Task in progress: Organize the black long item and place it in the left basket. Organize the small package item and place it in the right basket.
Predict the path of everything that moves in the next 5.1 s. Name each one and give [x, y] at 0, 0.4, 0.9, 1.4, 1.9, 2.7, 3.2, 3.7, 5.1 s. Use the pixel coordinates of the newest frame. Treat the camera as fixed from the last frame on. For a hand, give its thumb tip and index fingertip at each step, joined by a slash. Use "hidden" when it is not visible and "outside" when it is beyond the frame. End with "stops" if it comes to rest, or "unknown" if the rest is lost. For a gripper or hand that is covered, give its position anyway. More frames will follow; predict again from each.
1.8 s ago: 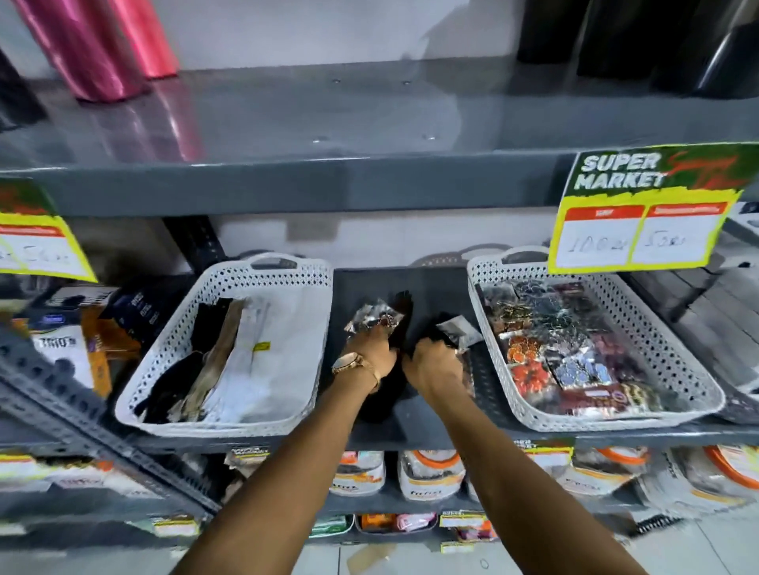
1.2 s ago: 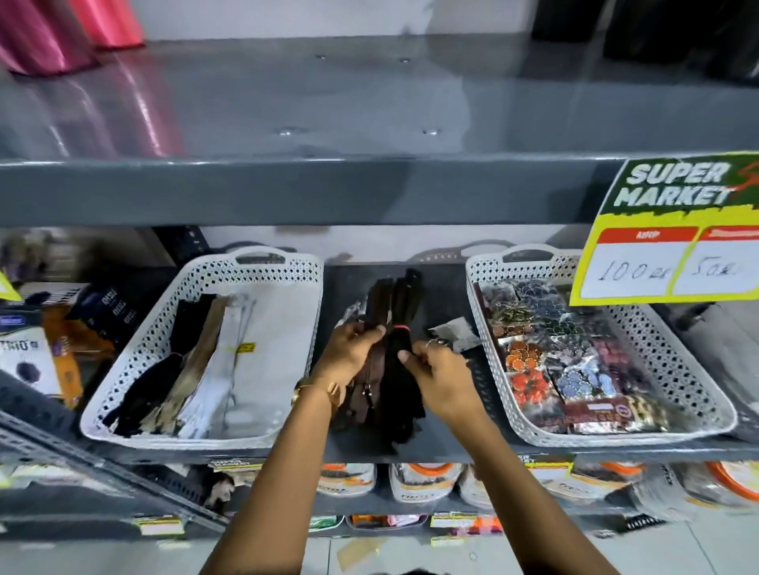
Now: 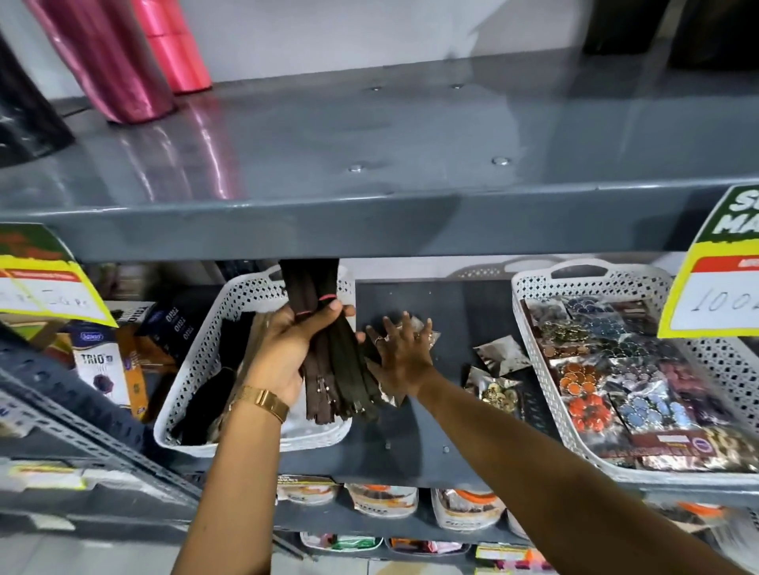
brown zipper bundle: [311, 338] [373, 362] [405, 384] [393, 373] [393, 373] [382, 364] [384, 374] stops
black zipper bundle: [342, 344] [400, 371] [423, 386] [414, 375] [416, 378] [405, 367] stops
shiny packet of blue buttons: [397, 362] [453, 413] [468, 414] [475, 404] [466, 408] [463, 405] [478, 396] [490, 352] [630, 416]
left hand: [339, 307]/[342, 301] [413, 346]/[413, 345] [429, 368]/[402, 336] [354, 379]/[343, 338] [369, 357]/[329, 315] [431, 378]/[418, 345] [470, 403]/[452, 367] [462, 383]/[478, 365] [611, 409]/[609, 369]
right hand: [365, 359]/[372, 328] [423, 372]/[429, 339] [454, 359]/[446, 347] [382, 405]/[391, 373] [474, 387]/[475, 374] [469, 402]/[476, 375] [501, 364]/[487, 348] [525, 334]/[503, 316] [675, 398]/[669, 384]

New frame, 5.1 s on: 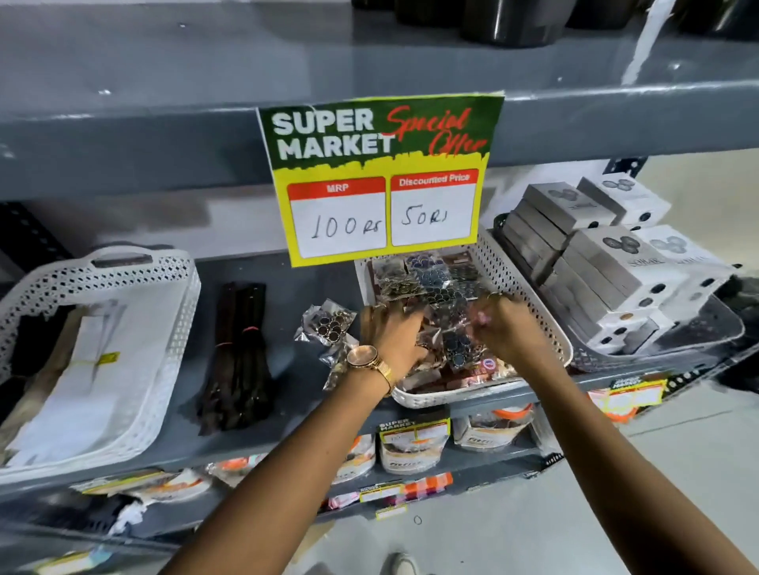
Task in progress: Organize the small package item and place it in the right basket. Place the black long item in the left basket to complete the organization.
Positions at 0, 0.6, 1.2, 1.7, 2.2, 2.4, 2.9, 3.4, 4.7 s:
packet of gold buttons: [338, 365] [340, 370] [342, 373] [446, 281] [451, 314] [446, 314] hidden hidden hidden
shiny packet of blue buttons: [433, 350] [412, 367] stops
packet of dark metal buttons: [330, 324] [330, 324] [326, 318] [390, 280] [425, 284] [404, 288] hidden hidden hidden
crinkled silvery button packet: [311, 328] [311, 328] [311, 328] [311, 328] [311, 328] [311, 328] [297, 333] [286, 304] hidden
flat clear button packet: [339, 312] [339, 312] [339, 312] [339, 312] [339, 312] [339, 312] [345, 362] [334, 321] [380, 277]
left hand: [419, 347]/[421, 312] [376, 308]/[371, 300] [327, 316]/[324, 318] [386, 269]/[382, 267] [399, 317]/[408, 311] [376, 290]/[381, 279] [303, 336]/[296, 332] [303, 293]/[294, 292] [320, 276]/[329, 262]
right hand: [471, 329]/[468, 318] [413, 317]/[408, 305] [335, 363]/[335, 321] [439, 273]/[445, 266] [454, 308]/[464, 305] [440, 293]/[450, 281] [341, 343]/[336, 319] [336, 307]/[329, 293] [386, 265]/[376, 266]

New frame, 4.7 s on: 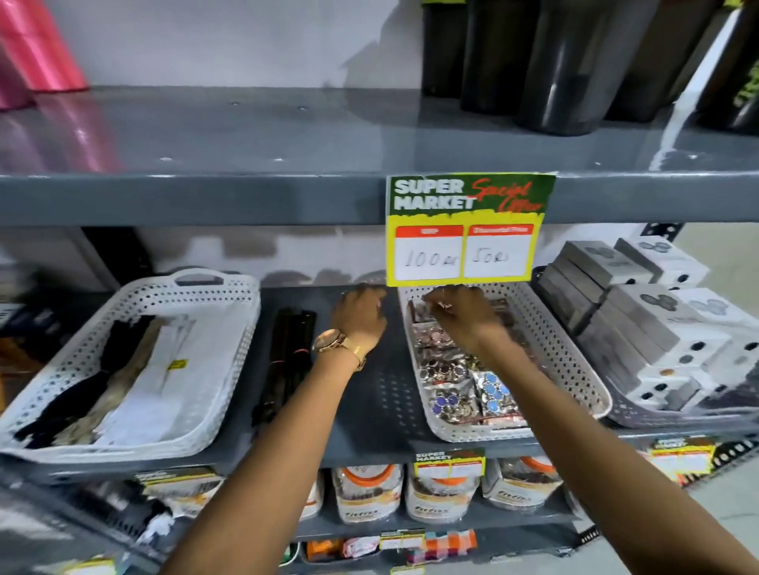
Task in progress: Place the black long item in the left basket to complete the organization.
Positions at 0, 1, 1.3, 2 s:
brown zipper bundle: [276, 365] [271, 354] [230, 293] [162, 376]
black zipper bundle: [299, 358] [247, 356] [178, 307] [64, 362]
flat clear button packet: [427, 314] [426, 334] stops
left hand: [375, 307]/[383, 297] [286, 346]/[290, 329] [241, 289]/[247, 267] [176, 382]/[190, 378]
right hand: [435, 303]/[425, 304] [315, 348]/[323, 345] [290, 294]/[290, 283] [179, 350]/[193, 332]

